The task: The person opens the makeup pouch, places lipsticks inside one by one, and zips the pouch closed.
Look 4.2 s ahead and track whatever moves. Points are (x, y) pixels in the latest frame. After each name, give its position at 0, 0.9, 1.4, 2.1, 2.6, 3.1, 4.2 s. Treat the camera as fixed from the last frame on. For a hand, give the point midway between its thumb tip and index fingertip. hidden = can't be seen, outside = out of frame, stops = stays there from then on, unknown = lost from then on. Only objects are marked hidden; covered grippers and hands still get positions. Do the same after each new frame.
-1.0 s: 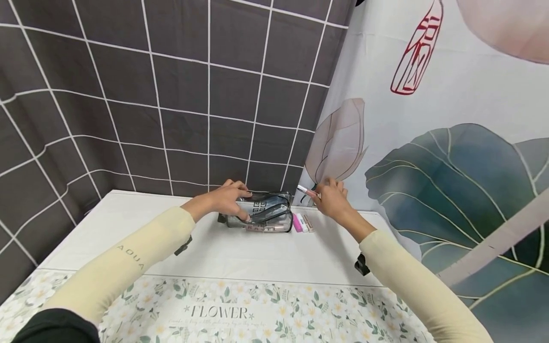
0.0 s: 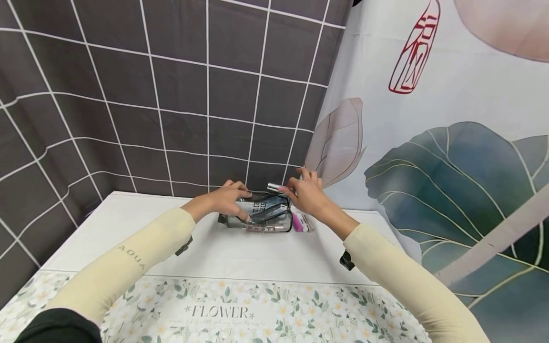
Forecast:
pink lip gloss with silver cap: (278, 189) (262, 195) hidden hidden hidden hidden hidden
right hand: (287, 191) (273, 198) (276, 198) (297, 186) (311, 200) (314, 222) (321, 225)

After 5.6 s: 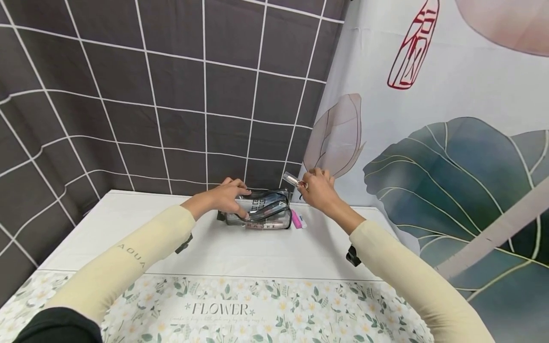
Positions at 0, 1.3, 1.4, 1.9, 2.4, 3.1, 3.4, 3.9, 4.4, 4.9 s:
right hand: (304, 187) (276, 196) (277, 196) (281, 193) (294, 191) (307, 204) (306, 216) (308, 219) (316, 221) (316, 224)

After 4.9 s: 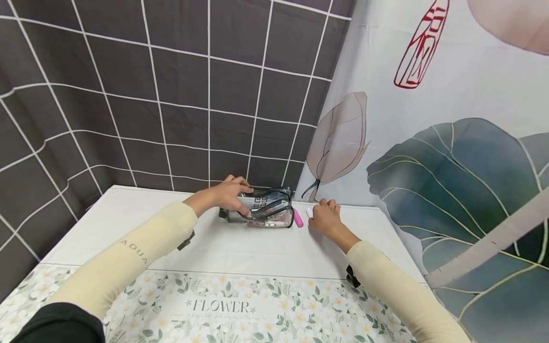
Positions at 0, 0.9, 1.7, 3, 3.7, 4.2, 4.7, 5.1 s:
white lipstick tube: (310, 213) (303, 190) (286, 183) hidden hidden hidden hidden hidden
right hand: (319, 223) (312, 194) (294, 185) (277, 194) (294, 190) (304, 200) (305, 215) (307, 222)

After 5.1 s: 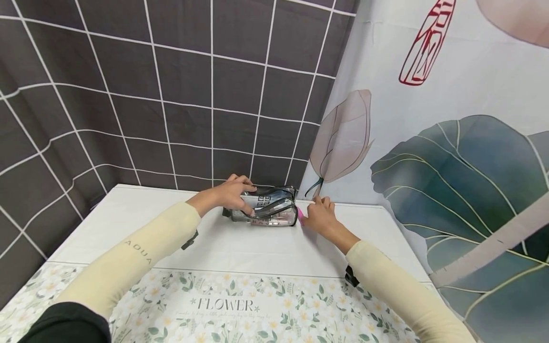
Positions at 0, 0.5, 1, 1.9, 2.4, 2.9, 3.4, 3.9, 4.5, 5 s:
hot pink lipstick tube: (301, 216) (301, 215) (303, 211) (300, 187) (302, 179) (298, 178) (285, 182) (275, 189) (264, 219) (264, 219)
right hand: (310, 221) (309, 222) (314, 218) (312, 194) (312, 187) (308, 182) (296, 187) (285, 192) (285, 191) (296, 187)

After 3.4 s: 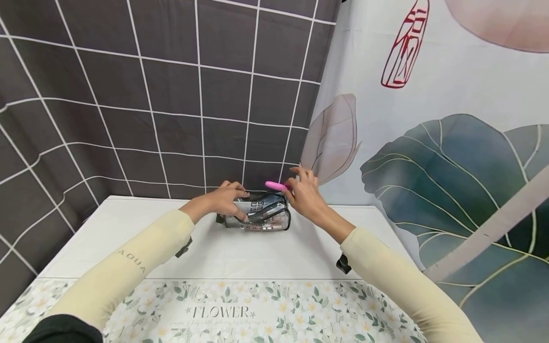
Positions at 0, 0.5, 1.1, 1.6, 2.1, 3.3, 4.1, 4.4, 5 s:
hot pink lipstick tube: (276, 186) (266, 193) (257, 222) stops
left hand: (251, 207) (251, 208) (251, 208) (250, 207) (258, 196) (269, 206) (268, 207) (266, 207) (261, 208)
right hand: (287, 190) (277, 195) (276, 195) (287, 191) (300, 204) (293, 210) stops

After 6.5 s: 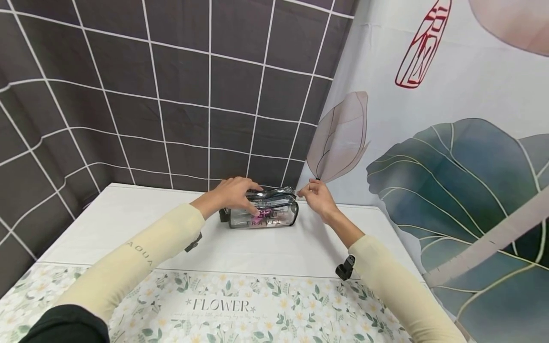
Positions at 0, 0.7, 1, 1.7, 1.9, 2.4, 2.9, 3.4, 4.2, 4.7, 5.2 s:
left hand: (264, 202) (268, 201) (268, 201) (267, 200) (266, 202) (264, 199) (265, 197) (259, 195) (229, 191) (227, 205) (228, 206)
right hand: (305, 195) (283, 194) (276, 197) (267, 198) (269, 200) (282, 190) (279, 192) stops

